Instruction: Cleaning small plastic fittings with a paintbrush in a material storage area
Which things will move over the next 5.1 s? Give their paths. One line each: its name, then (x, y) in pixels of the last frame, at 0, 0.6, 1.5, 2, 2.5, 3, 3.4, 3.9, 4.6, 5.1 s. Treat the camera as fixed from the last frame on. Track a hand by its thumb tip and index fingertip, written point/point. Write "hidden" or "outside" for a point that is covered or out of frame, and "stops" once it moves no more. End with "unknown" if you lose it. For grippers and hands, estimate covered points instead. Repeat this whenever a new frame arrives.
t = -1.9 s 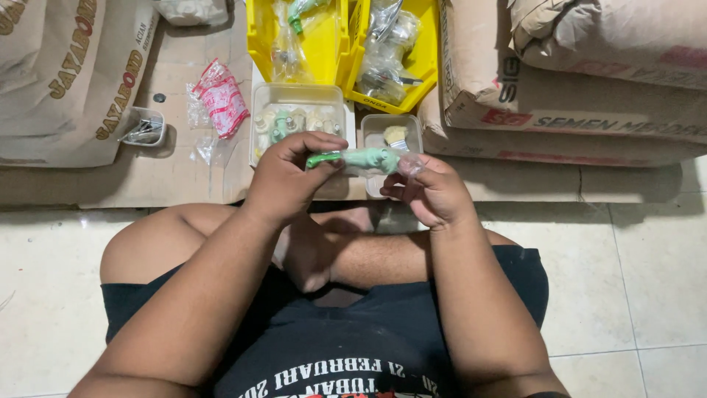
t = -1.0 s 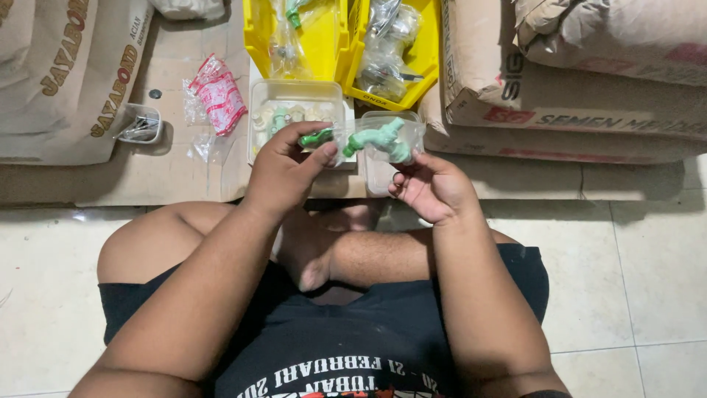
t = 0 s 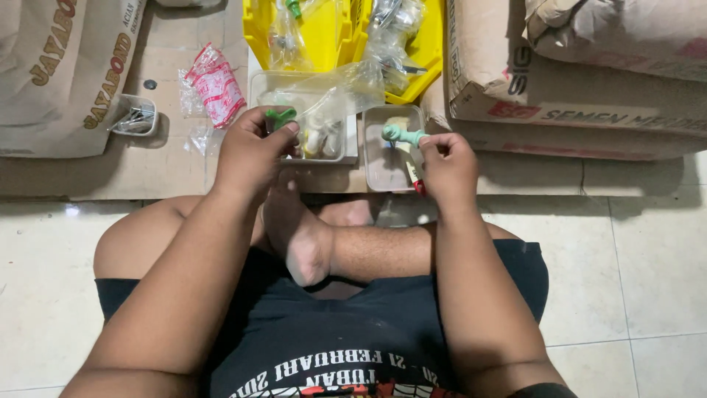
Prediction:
mint green plastic faucet: (405, 136) (387, 167) (393, 171) (393, 171) (393, 171) (393, 171) (393, 171) (388, 164) (385, 158) (383, 165)
small green faucet handle: (281, 116) (309, 129) (375, 173) stops
clear plastic bag: (340, 95) (353, 113) (390, 127) (387, 136) (382, 129) (387, 126) (391, 110) (380, 90) (401, 116) (405, 115)
left hand: (292, 126)/(287, 111) (320, 136)/(312, 107) (365, 120)/(370, 100) (327, 106)/(328, 104) (313, 116)/(332, 112) (333, 121)/(338, 110) (337, 108)/(337, 97) (351, 105)/(332, 95) (384, 141)/(377, 108) (383, 113)/(381, 103)
right hand: (425, 140)/(427, 140) (403, 167)/(408, 164) (406, 146)/(422, 121) (436, 129)/(443, 126) (429, 141)/(436, 135) (426, 135)/(438, 127) (423, 127)/(440, 113) (394, 178)/(389, 162) (396, 169)/(389, 164) (395, 167)/(393, 162)

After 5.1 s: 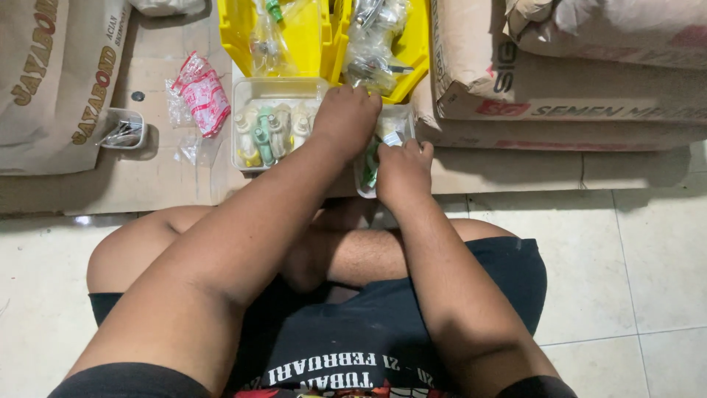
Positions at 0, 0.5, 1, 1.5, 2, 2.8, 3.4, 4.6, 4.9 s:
mint green plastic faucet: (373, 167) (371, 149) (367, 153) (338, 209) (335, 182) (324, 175) (332, 158) stops
clear plastic bag: (393, 115) (349, 124) stops
paintbrush with red-tipped cream handle: (392, 138) (392, 138) (392, 138) (392, 138) (402, 160) (404, 158) (425, 163) (405, 181) (411, 183)
left hand: (371, 114)/(368, 104) (375, 172)/(373, 157) (347, 207)/(345, 182) (347, 217)/(339, 199) (332, 199)/(321, 182) (324, 193)/(316, 176) (323, 168)/(320, 157) (341, 162)/(336, 136) (345, 160)/(338, 132)
right hand: (386, 169)/(384, 163) (382, 165)/(380, 157) (385, 173)/(385, 167) (353, 210)/(349, 198) (412, 179)/(431, 167) (410, 167)/(421, 158) (457, 150)/(442, 158) (396, 184)/(404, 199) (401, 190)/(414, 207)

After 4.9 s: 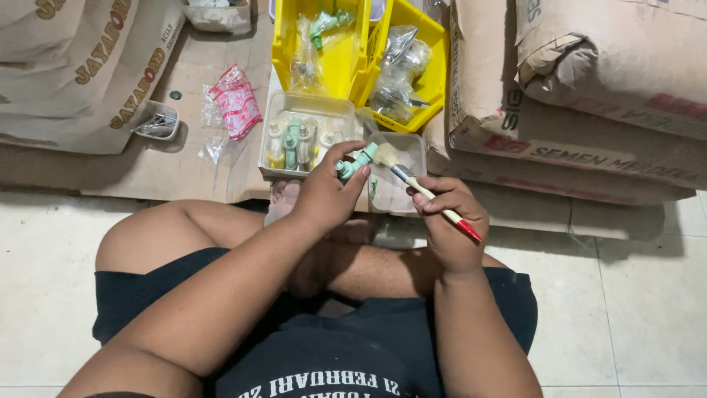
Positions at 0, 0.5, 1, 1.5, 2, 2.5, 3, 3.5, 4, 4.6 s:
mint green plastic faucet: (357, 161) (354, 163) (357, 165) (356, 168) (364, 171) (369, 175) (378, 182) (367, 182) (363, 173) (356, 169)
paintbrush with red-tipped cream handle: (424, 191) (426, 194) (422, 194) (423, 192) (436, 186) (444, 185) (449, 183) (453, 181) (457, 184) (440, 194)
left hand: (367, 165)/(363, 141) (362, 166)/(360, 139) (366, 169)/(361, 140) (349, 186)/(351, 163) (354, 191)/(350, 180) (358, 189)/(361, 181) (362, 194)/(370, 185) (372, 191)/(368, 176) (368, 181)/(368, 161) (360, 171)/(352, 162)
right hand: (416, 195)/(426, 212) (414, 196)/(425, 211) (413, 195)/(421, 209) (411, 191)/(421, 202) (428, 181)/(438, 183) (439, 177)/(450, 181) (450, 175)/(461, 177) (468, 175)/(475, 178) (467, 175)/(472, 179) (433, 189)/(446, 194)

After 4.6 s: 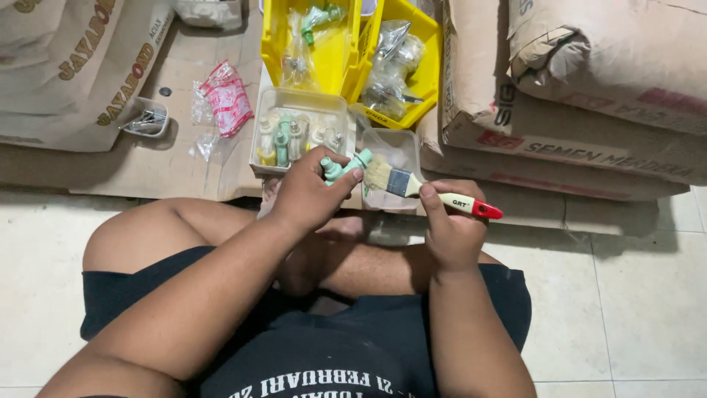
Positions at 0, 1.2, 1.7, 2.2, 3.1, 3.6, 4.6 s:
paintbrush with red-tipped cream handle: (431, 191) (400, 201) (407, 206) (407, 206) (390, 218) (384, 227) (409, 208)
left hand: (351, 169)/(343, 159) (327, 144)/(332, 159) (338, 151)/(342, 157) (345, 177)/(344, 153) (342, 172)/(345, 153) (341, 165)/(346, 149) (337, 172)/(346, 155)
right hand: (424, 186)/(437, 192) (391, 197)/(402, 199) (390, 196)/(396, 190) (391, 196)/(394, 192) (374, 214)/(375, 209) (368, 225)/(369, 219) (397, 201)/(399, 199)

